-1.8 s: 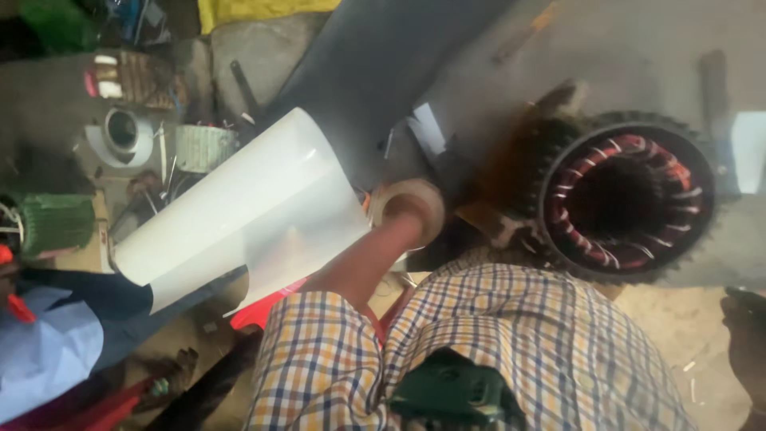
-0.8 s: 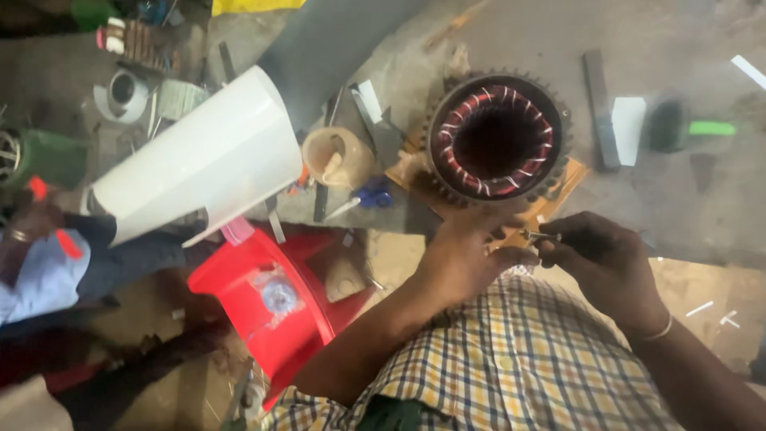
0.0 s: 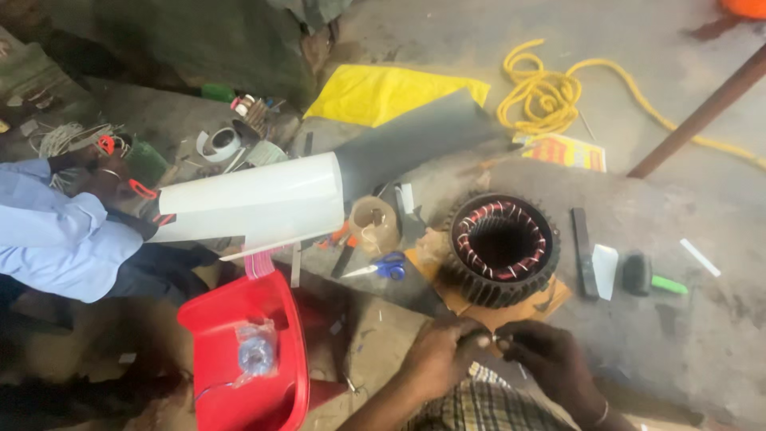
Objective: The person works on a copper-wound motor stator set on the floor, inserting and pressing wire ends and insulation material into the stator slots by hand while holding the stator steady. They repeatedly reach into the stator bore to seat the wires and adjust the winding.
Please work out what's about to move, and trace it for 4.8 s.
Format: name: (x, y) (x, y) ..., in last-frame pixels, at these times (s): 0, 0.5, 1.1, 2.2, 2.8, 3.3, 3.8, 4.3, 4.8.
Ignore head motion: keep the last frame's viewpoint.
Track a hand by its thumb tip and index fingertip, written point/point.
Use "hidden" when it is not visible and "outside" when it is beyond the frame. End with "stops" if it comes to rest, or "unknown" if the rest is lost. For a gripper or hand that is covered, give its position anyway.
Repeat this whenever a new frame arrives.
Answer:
small metal bolt: (493, 338) (473, 345) (522, 324) (548, 323) (542, 324) hidden hidden hidden hidden
left hand: (479, 340)/(480, 325) (458, 351)/(467, 341) (507, 329)/(509, 317) (540, 320)/(543, 310) (536, 322)/(532, 308) (551, 328)/(535, 294) (531, 316)/(518, 299) (508, 320)/(496, 302) (508, 306)/(495, 298)
right hand: (506, 347)/(500, 336) (482, 338)/(478, 342) (527, 336)/(518, 327) (564, 328)/(559, 337) (560, 334)/(550, 340) (570, 306)/(538, 277) (558, 310)/(535, 290) (567, 312)/(549, 298) (573, 300)/(557, 283)

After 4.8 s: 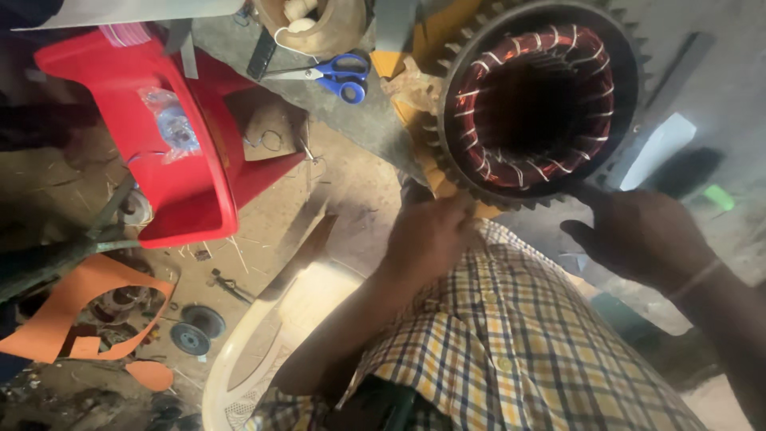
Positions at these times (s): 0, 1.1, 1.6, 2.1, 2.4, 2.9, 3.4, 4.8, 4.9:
small metal bolt: hidden hidden (531, 199) (509, 170) (505, 162) (506, 160) (511, 165) (514, 193) (515, 199)
left hand: (481, 226)/(469, 206) (515, 218)/(517, 182) (509, 201)/(510, 190) (494, 180)/(494, 171) (492, 171)/(489, 159) (491, 166)/(492, 157) (488, 175)/(496, 165) (495, 222)/(516, 199) (498, 223)/(516, 198)
right hand: (574, 228)/(570, 188) (559, 233)/(523, 190) (549, 206)/(551, 183) (508, 193)/(510, 183) (511, 184)/(511, 171) (506, 178)/(507, 168) (512, 186)/(514, 175) (533, 207)/(516, 194) (527, 206)/(520, 198)

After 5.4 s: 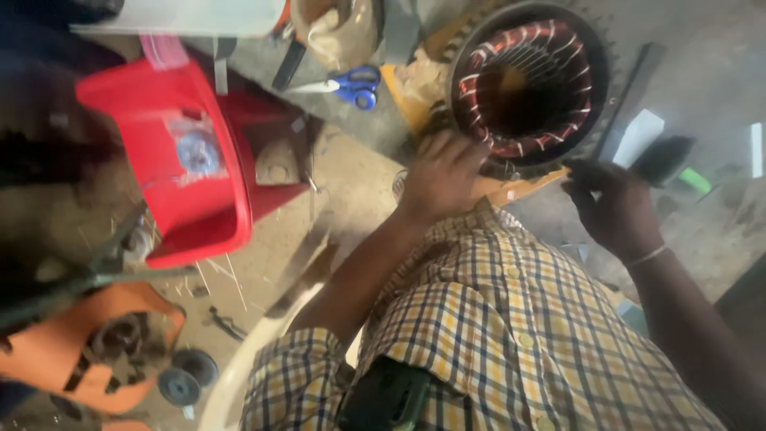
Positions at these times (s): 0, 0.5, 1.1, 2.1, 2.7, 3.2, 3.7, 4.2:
green-handled rubber mallet: (673, 168) (673, 168) (673, 168) (673, 168) (673, 168) (673, 168) (673, 168) (650, 175)
left hand: (474, 170)/(486, 153) (506, 147)/(510, 141) (505, 148)/(509, 138) (513, 172)/(508, 157) (504, 164)/(498, 153) (502, 170)/(500, 156) (506, 133)/(498, 130) (501, 135)/(496, 132)
right hand: (565, 183)/(565, 167) (583, 261)/(589, 249) (509, 159)/(502, 157) (527, 191)/(514, 173) (507, 157)/(524, 153) (530, 153)/(540, 153) (664, 120)/(656, 101) (640, 175)/(639, 197)

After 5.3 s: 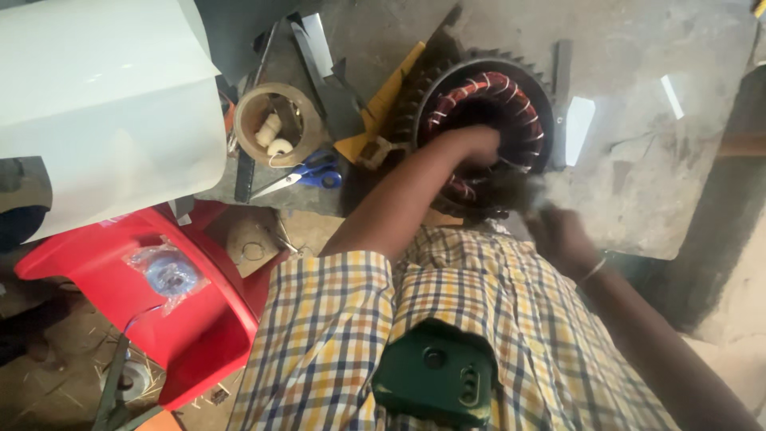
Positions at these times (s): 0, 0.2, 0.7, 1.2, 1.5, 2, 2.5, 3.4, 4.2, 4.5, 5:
green-handled rubber mallet: (522, 195) (541, 204) (583, 111) (494, 128) (501, 128) (498, 141) (525, 138) (577, 108) (591, 147) stops
left hand: (490, 158)/(490, 159) (485, 159)/(483, 157) (502, 184)/(499, 181) (543, 248)/(515, 190) (540, 258)/(524, 206) (546, 245)/(527, 186) (538, 226)/(512, 172) (506, 193)/(503, 174) (493, 167)/(473, 168) (485, 158)/(478, 155) (485, 158)/(481, 149)
right hand: (548, 211)/(542, 208) (540, 216)/(537, 206) (581, 149)/(572, 148) (523, 154)/(517, 154) (521, 156)/(523, 155) (521, 166)/(511, 161) (530, 148)/(528, 129) (575, 115)/(591, 99) (515, 185)/(514, 181) (506, 141)/(504, 134) (509, 137)/(507, 136)

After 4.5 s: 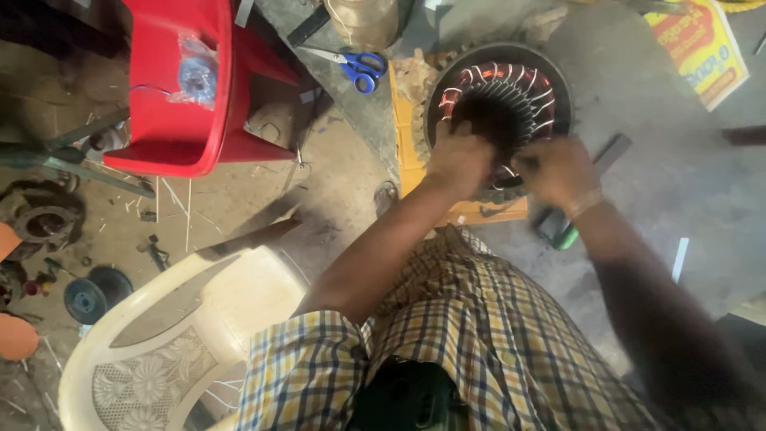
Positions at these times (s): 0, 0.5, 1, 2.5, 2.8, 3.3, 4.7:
green-handled rubber mallet: (563, 227) (563, 227) (563, 227) (536, 208) (520, 203) (639, 97) (534, 131)
left hand: (486, 166)/(483, 162) (486, 168)/(490, 161) (511, 149)/(513, 140) (532, 152)/(542, 138) (532, 147)/(542, 138) (530, 269)/(569, 232) (512, 250)/(539, 234)
right hand: (512, 165)/(516, 161) (519, 169)/(519, 173) (608, 202)/(617, 197) (531, 218)/(541, 190) (516, 225)/(514, 213) (582, 156)/(592, 165) (528, 165)/(535, 154)

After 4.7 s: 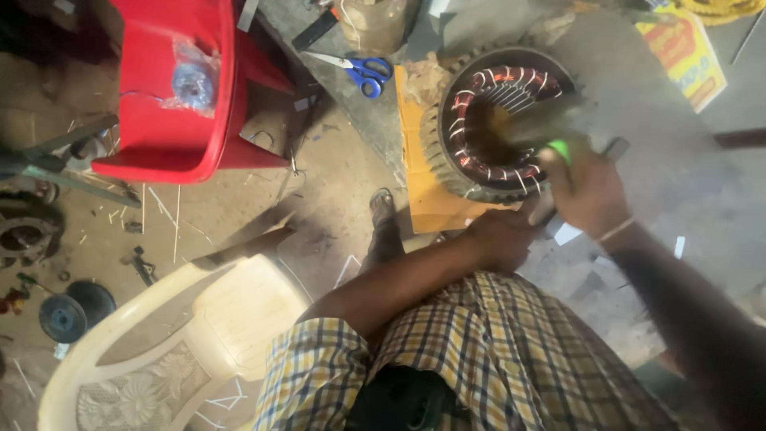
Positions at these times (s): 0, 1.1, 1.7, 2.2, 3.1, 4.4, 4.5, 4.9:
copper-wound motor stator: (505, 123) (496, 128) (486, 149) stops
green-handled rubber mallet: (545, 132) (612, 210) stops
yellow-brown cardboard sheet: (464, 150) (464, 150) (458, 142) (462, 119) stops
left hand: (520, 249)/(545, 233) (507, 220)/(509, 214) (426, 216)/(441, 224) (400, 199)/(404, 203) (444, 175)/(439, 174) (438, 176)/(437, 172) (430, 179)/(433, 173) (437, 185)/(439, 178)
right hand: (537, 165)/(543, 155) (629, 76)/(626, 55) (583, 119)/(587, 109) (434, 198)/(443, 178) (443, 192)/(461, 189) (441, 192)/(456, 179) (442, 193)/(454, 189) (439, 191)/(442, 184)

